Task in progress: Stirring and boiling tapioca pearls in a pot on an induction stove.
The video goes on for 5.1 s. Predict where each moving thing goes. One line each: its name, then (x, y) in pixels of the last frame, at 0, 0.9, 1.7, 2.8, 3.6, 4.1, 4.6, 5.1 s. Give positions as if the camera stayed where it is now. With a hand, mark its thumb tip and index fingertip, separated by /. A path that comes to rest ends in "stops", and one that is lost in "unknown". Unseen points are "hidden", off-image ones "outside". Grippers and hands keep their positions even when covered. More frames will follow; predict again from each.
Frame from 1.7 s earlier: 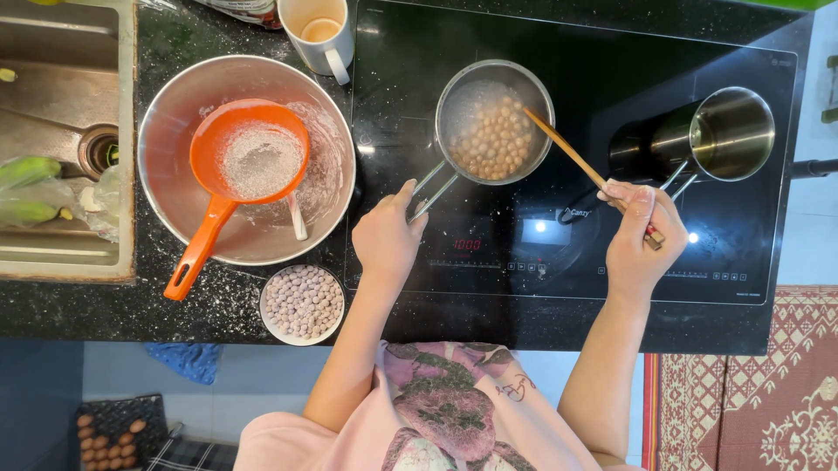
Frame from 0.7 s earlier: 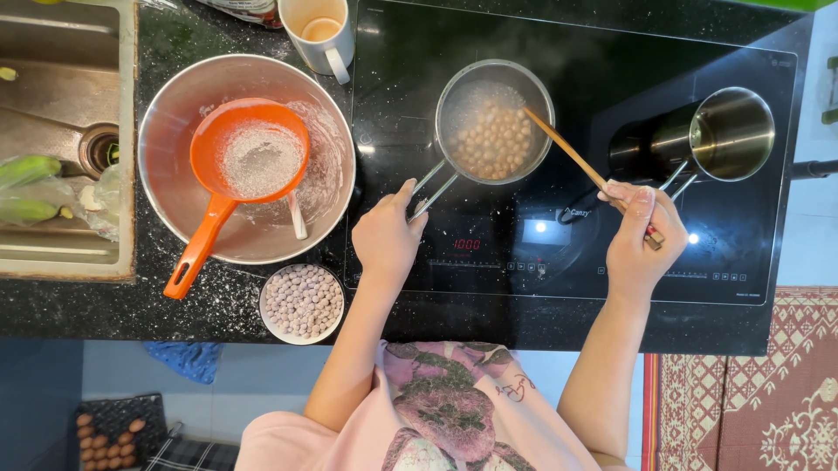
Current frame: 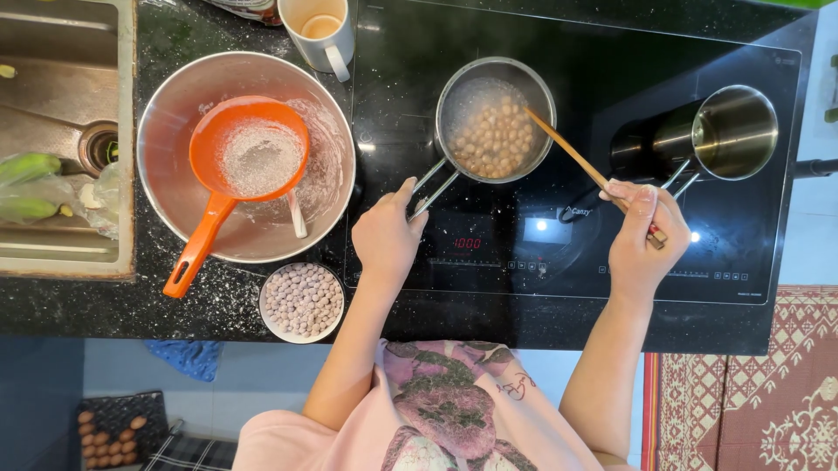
pair of wooden chopsticks: (594, 175) (593, 175) (593, 174) (594, 173) (543, 152) (559, 118) (563, 142) (547, 146)
right hand: (648, 186)/(616, 186) (646, 187)/(615, 187) (648, 187)/(617, 187) (649, 183)/(618, 183) (555, 144)/(546, 142) (573, 100)/(564, 108) (574, 99)/(559, 128) (559, 96)/(543, 128)

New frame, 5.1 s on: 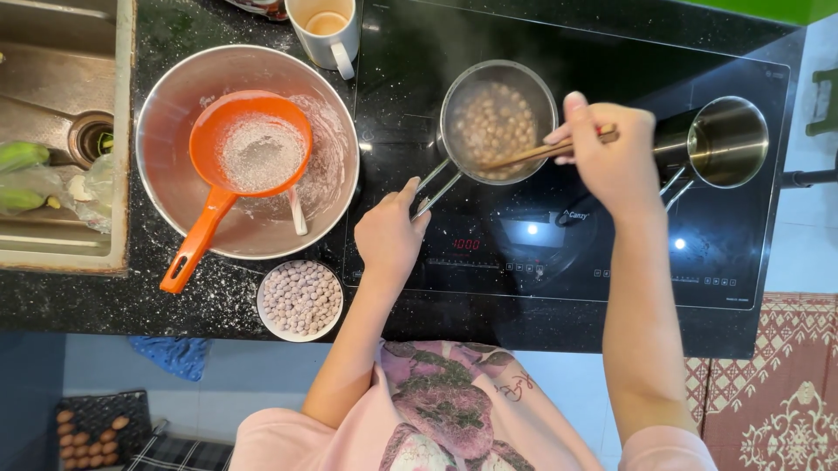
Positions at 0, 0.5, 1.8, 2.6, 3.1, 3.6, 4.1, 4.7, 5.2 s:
pair of wooden chopsticks: (549, 150) (566, 133) (558, 130) (569, 168) (575, 174) (571, 171) (577, 174) (550, 185) (551, 188)
left hand: (426, 216)/(414, 177) (426, 216)/(414, 177) (424, 214)/(412, 175) (473, 270)/(470, 248) (481, 284)/(477, 246) (490, 272)/(482, 236) (423, 202)/(398, 170) (424, 200)/(404, 171) (429, 201)/(406, 172)
right hand: (562, 102)/(545, 133) (563, 112)/(551, 128) (576, 108)/(562, 123) (617, 159)/(585, 166) (627, 166)/(593, 172) (620, 164)/(586, 169) (627, 172)/(595, 174) (580, 199)/(561, 196) (576, 202)/(559, 199)

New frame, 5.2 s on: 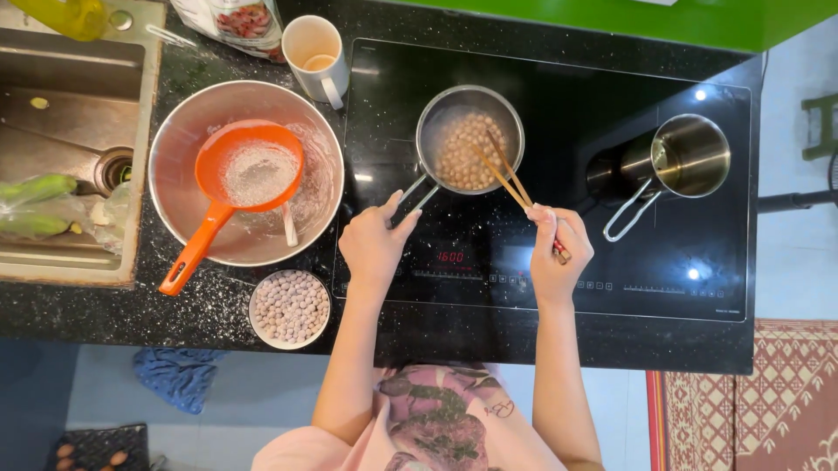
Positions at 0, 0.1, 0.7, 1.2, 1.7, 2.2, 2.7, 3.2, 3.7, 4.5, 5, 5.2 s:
pair of wooden chopsticks: (525, 201) (523, 205) (524, 203) (535, 190) (547, 199) stops
right hand: (548, 214)/(533, 212) (546, 215)/(532, 212) (550, 208)/(533, 207) (566, 185)/(547, 190) (584, 196)/(561, 198) stops

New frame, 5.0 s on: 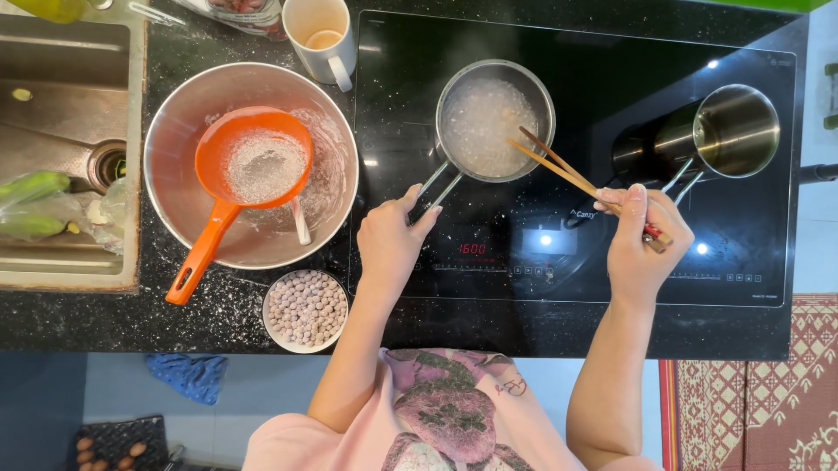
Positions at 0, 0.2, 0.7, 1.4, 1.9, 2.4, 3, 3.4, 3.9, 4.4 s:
pair of wooden chopsticks: (589, 191) (589, 190) (581, 169) (517, 167) (565, 177) (523, 131) (562, 143) (522, 144) (556, 150) (555, 145)
right hand: (635, 186)/(608, 187) (636, 185)/(609, 187) (617, 157)/(593, 161) (536, 151)/(522, 158) (587, 158)/(570, 165) (534, 110)/(522, 121) (575, 118)/(561, 137) (542, 108)/(523, 130) (576, 108)/(552, 135) (586, 126)/(565, 137)

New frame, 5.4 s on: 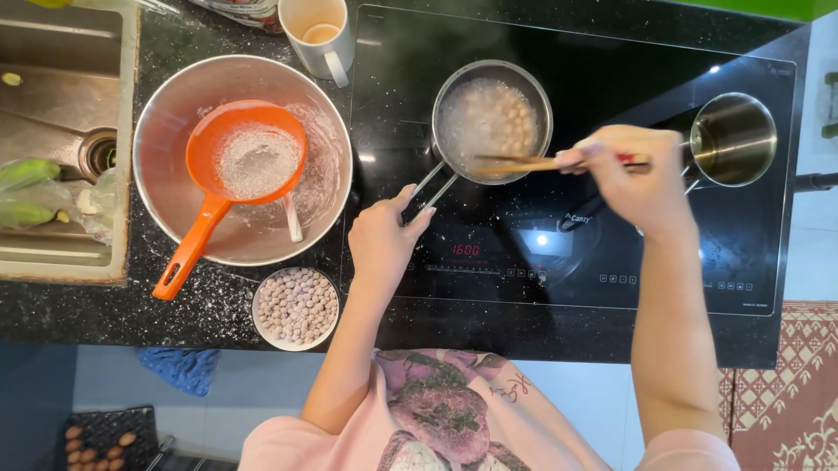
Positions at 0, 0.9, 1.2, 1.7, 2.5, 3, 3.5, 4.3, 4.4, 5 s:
pair of wooden chopsticks: (560, 164) (551, 152) (586, 158) (585, 190) (585, 193) (585, 192) (586, 193) (585, 192) (585, 191) (585, 172)
right hand: (588, 134)/(572, 147) (586, 119)/(562, 144) (646, 149)/(608, 161) (648, 185)/(612, 193) (644, 188)/(610, 194) (641, 188)/(609, 194) (645, 189)/(613, 195) (640, 183)/(610, 191) (640, 184)/(610, 191) (624, 156)/(600, 166)

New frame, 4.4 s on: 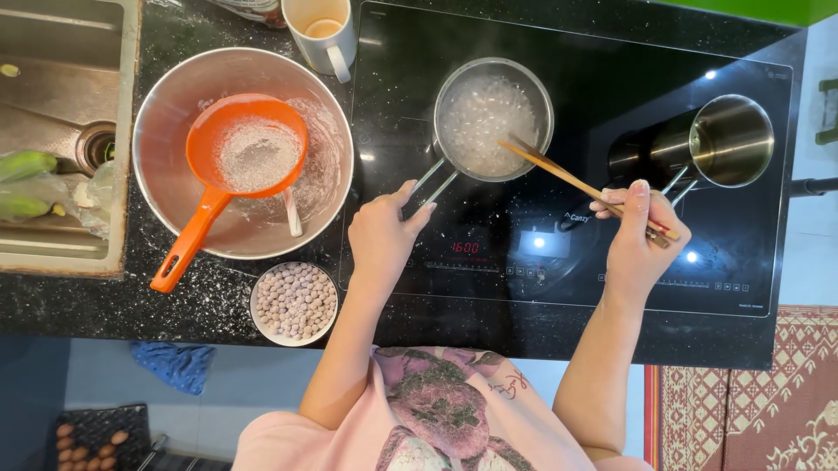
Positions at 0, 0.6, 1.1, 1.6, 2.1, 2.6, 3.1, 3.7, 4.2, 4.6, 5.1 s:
pair of wooden chopsticks: (587, 190) (586, 170) (552, 161) (555, 155) (568, 150) (540, 125) (580, 156) (549, 139) (577, 171) (514, 182) (500, 172)
right hand: (641, 182)/(612, 189) (625, 155)/(602, 164) (559, 115)/(541, 144) (564, 113)/(547, 140) (581, 106)/(557, 138) (574, 99)/(554, 123) (594, 143)/(583, 147) (564, 126)/(550, 132) (592, 155)/(583, 166) (521, 195)/(517, 191) (511, 218)/(511, 206)

